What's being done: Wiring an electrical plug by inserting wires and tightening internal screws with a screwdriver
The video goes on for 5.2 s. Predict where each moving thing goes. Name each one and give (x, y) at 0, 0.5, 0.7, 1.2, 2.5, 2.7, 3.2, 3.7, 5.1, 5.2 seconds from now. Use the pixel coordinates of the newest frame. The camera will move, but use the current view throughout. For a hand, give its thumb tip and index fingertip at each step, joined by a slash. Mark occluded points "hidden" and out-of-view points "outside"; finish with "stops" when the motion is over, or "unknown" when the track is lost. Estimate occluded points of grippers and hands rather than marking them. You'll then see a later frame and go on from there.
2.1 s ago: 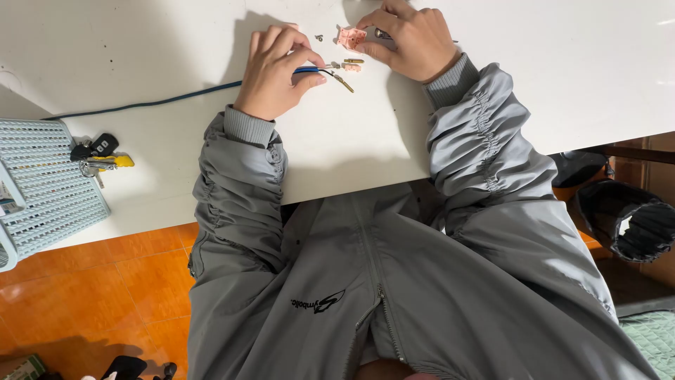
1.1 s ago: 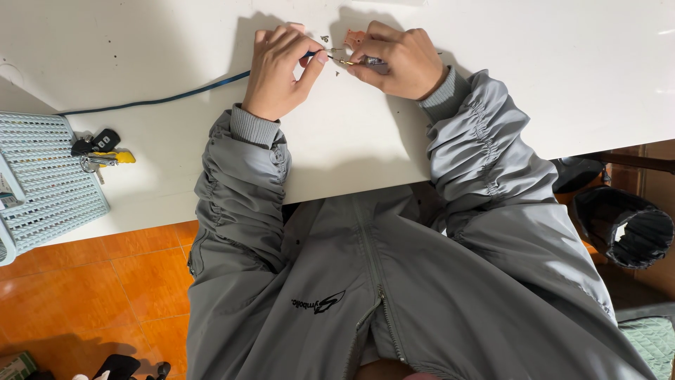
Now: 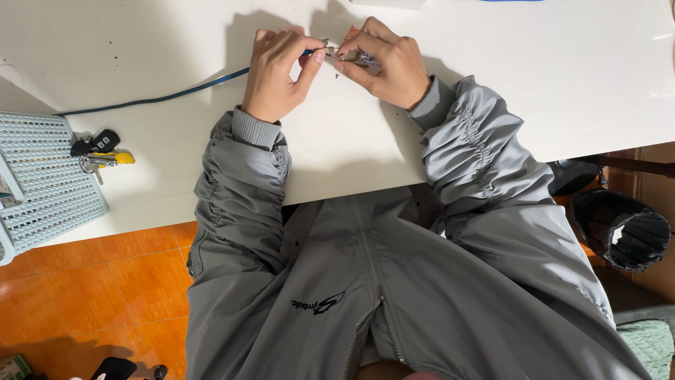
left hand: (320, 52)/(318, 52) (320, 52)/(317, 57) (318, 53)/(315, 60) (339, 66)/(324, 48) (337, 60)/(334, 58) (334, 61)/(336, 56) (334, 63)/(333, 59) (333, 61)/(332, 55) stops

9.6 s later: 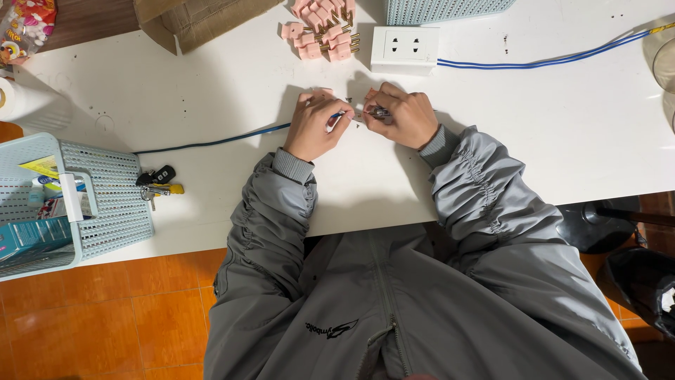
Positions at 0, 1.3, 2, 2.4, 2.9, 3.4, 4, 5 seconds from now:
blue two-core cable: (238, 137) (238, 137) (236, 139) (237, 140) (238, 138) (236, 137) (234, 139) (222, 138)
clear-handled screwdriver: (382, 113) (381, 112) (382, 115) (380, 120) (388, 114) (391, 113) (385, 115) (413, 65)
left hand: (351, 114)/(351, 116) (353, 110)/(354, 108) (352, 113)/(354, 115) (354, 116)/(354, 119) (355, 115)/(356, 116) (351, 113)/(348, 118) (340, 100)/(337, 114) (309, 95)/(307, 100)
right hand: (362, 117)/(369, 109) (359, 111)/(362, 109) (362, 113)/(361, 103) (363, 120)/(365, 112) (359, 113)/(361, 111) (361, 113)/(364, 110) (358, 115)/(360, 101) (415, 58)/(419, 59)

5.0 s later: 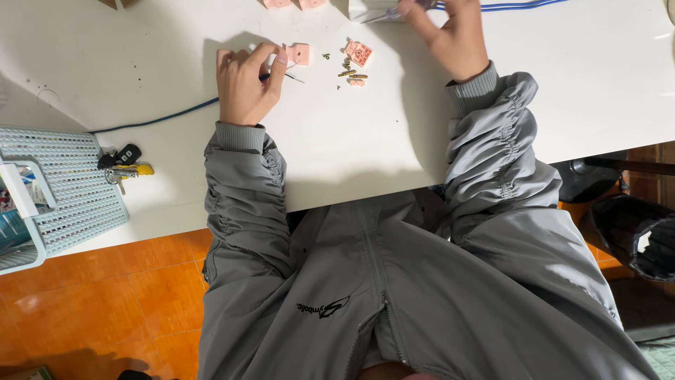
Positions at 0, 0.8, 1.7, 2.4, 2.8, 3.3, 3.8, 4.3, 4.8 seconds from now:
blue two-core cable: (185, 111) (200, 109) stops
clear-handled screwdriver: (399, 11) (369, 31) stops
pink plug housing half: (359, 53) (360, 51) (341, 76) (345, 109) (335, 91) (337, 99) stops
brass plug pin: (359, 76) (359, 76) (359, 76) (359, 76) (357, 75) (357, 63) (353, 66) (348, 72) (342, 87)
left hand: (282, 54)/(280, 60) (305, 62)/(307, 41) (349, 96)/(344, 53) (348, 120)/(349, 99) (339, 103)/(338, 81) (338, 117)/(337, 79) (345, 71)/(339, 71) (345, 78)/(340, 74) (342, 92)/(336, 88)
right hand: (401, 2)/(406, 2) (354, 59)/(372, 40) (348, 89)/(352, 64) (361, 73)/(365, 65) (356, 76)/(360, 68) (361, 54)/(366, 52) (356, 54)/(363, 55) (345, 71)/(352, 66) (345, 93)/(342, 88)

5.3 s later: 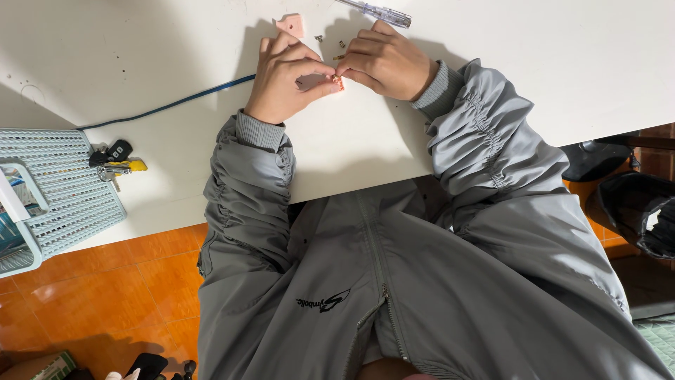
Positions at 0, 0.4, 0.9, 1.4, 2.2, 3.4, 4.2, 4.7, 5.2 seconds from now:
brass plug pin: (340, 57) (344, 54) (339, 59) (347, 43) (344, 38) (343, 40) (338, 42) (336, 48) (335, 85)
left hand: (341, 86)/(333, 76) (339, 84)/(333, 66) (335, 43)/(335, 27) (339, 39)/(337, 39) (333, 40)/(337, 27) (331, 43)/(335, 30) (329, 44)/(335, 32) (331, 51)/(337, 48) (331, 103)/(323, 68)
right hand: (340, 75)/(340, 71) (355, 57)/(355, 42) (340, 55)/(344, 49) (354, 40)/(359, 33) (351, 39)/(358, 32) (354, 43)/(354, 35) (348, 44)/(352, 35) (340, 58)/(338, 47) (335, 89)/(333, 83)

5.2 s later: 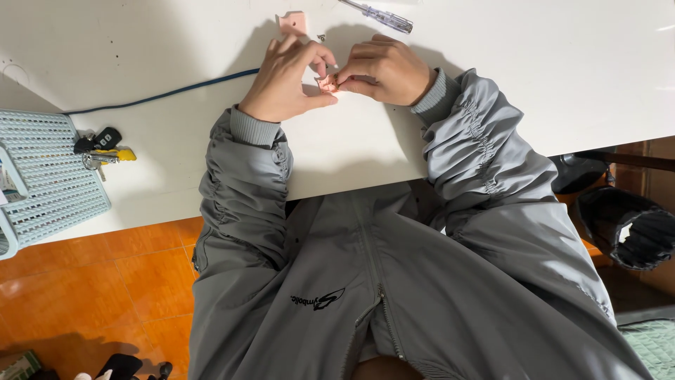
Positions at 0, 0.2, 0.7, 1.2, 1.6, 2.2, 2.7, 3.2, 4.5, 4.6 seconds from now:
small pink retaining clip: hidden hidden hidden (352, 64) (349, 53) (341, 50) (339, 75) stops
small metal screw: (328, 67) (328, 67) (328, 67) (328, 67) (328, 67) hidden hidden (327, 65) (339, 48) (342, 53)
left hand: (334, 101)/(328, 66) (335, 93)/(328, 67) (333, 95)/(328, 68) (298, 48)/(294, 38) (330, 57)/(325, 51) (340, 48)/(336, 65) (317, 42)/(307, 43) (327, 63)/(326, 61) (338, 46)/(337, 52) (341, 56)/(331, 48)
right hand: (339, 89)/(337, 82) (338, 88)/(337, 81) (347, 86)/(343, 82) (359, 71)/(355, 51) (355, 55)/(361, 46) (344, 65)/(350, 38) (342, 89)/(338, 63) (341, 90)/(336, 68) (342, 50)/(342, 45) (345, 54)/(342, 48)

